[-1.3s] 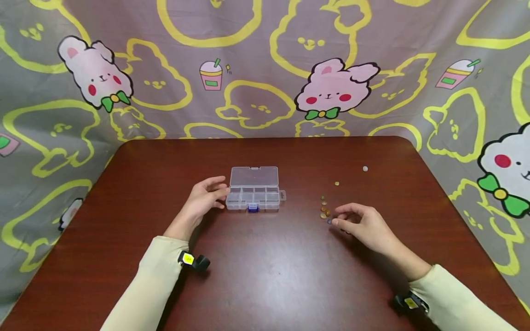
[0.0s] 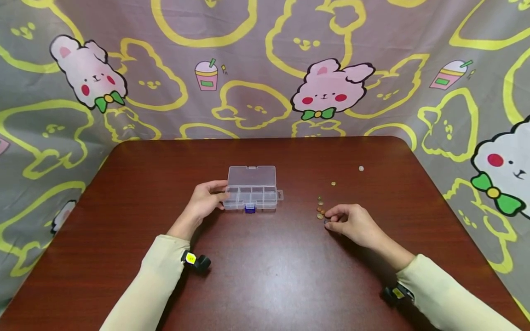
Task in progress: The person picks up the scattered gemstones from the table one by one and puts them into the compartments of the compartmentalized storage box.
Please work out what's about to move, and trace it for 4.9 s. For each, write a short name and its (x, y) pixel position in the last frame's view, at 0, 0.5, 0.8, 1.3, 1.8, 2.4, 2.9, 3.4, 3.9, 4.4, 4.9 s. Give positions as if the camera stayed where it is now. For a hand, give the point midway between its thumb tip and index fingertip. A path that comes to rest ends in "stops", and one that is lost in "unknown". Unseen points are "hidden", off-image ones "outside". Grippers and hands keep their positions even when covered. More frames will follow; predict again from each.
right hand: (326, 223) (325, 222) (325, 222) (325, 223) (326, 223) (322, 223) (311, 218) (296, 212) (281, 205) (266, 200) (249, 197)

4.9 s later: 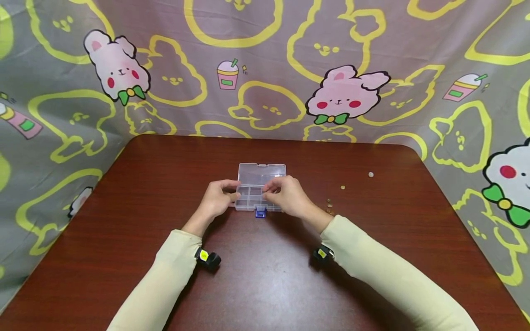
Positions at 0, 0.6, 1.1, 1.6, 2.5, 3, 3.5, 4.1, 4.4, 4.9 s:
right hand: (262, 195) (248, 190) (241, 190) (242, 190) (289, 199) (316, 211) (331, 219) stops

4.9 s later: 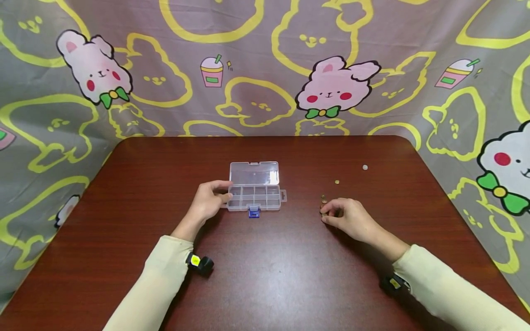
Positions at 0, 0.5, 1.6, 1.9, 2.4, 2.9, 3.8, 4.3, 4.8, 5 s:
beige oval gemstone: (323, 214) (324, 216) (310, 208) (301, 205) (283, 200) (269, 192) (251, 189) (246, 189) stops
right hand: (323, 218) (323, 218) (310, 211) (302, 206) (283, 201) (268, 194) (250, 190) (245, 190) stops

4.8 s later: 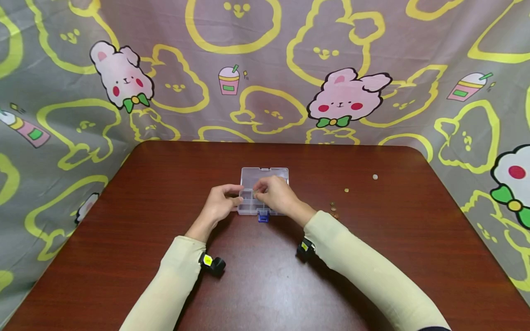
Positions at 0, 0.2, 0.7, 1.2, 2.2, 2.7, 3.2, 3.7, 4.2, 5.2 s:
amber orange gemstone: (336, 216) (336, 216) hidden hidden hidden (334, 214) (334, 215) (335, 216) (326, 216) (293, 199)
right hand: (253, 194) (253, 194) (270, 195) (297, 203) (333, 216) (331, 216) (332, 217) (335, 219) (327, 218) (292, 201)

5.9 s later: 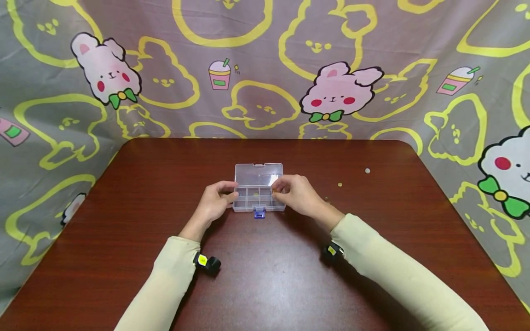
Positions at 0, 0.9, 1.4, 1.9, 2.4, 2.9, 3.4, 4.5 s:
right hand: (272, 193) (264, 191) (262, 190) (284, 191) (314, 198) (331, 205) (337, 204) (333, 207)

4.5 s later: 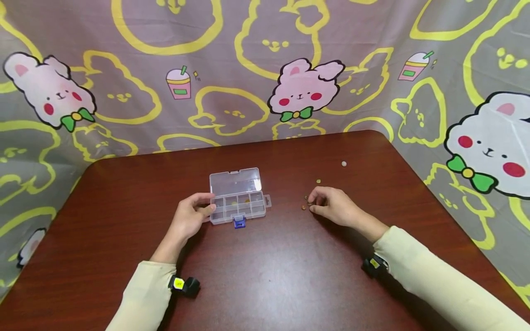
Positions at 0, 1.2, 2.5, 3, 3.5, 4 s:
small grayish gemstone: (310, 203) (312, 203) (306, 198) (297, 198) (284, 200) (275, 197)
right hand: (311, 206) (313, 205) (307, 201) (297, 201) (284, 203) (274, 200)

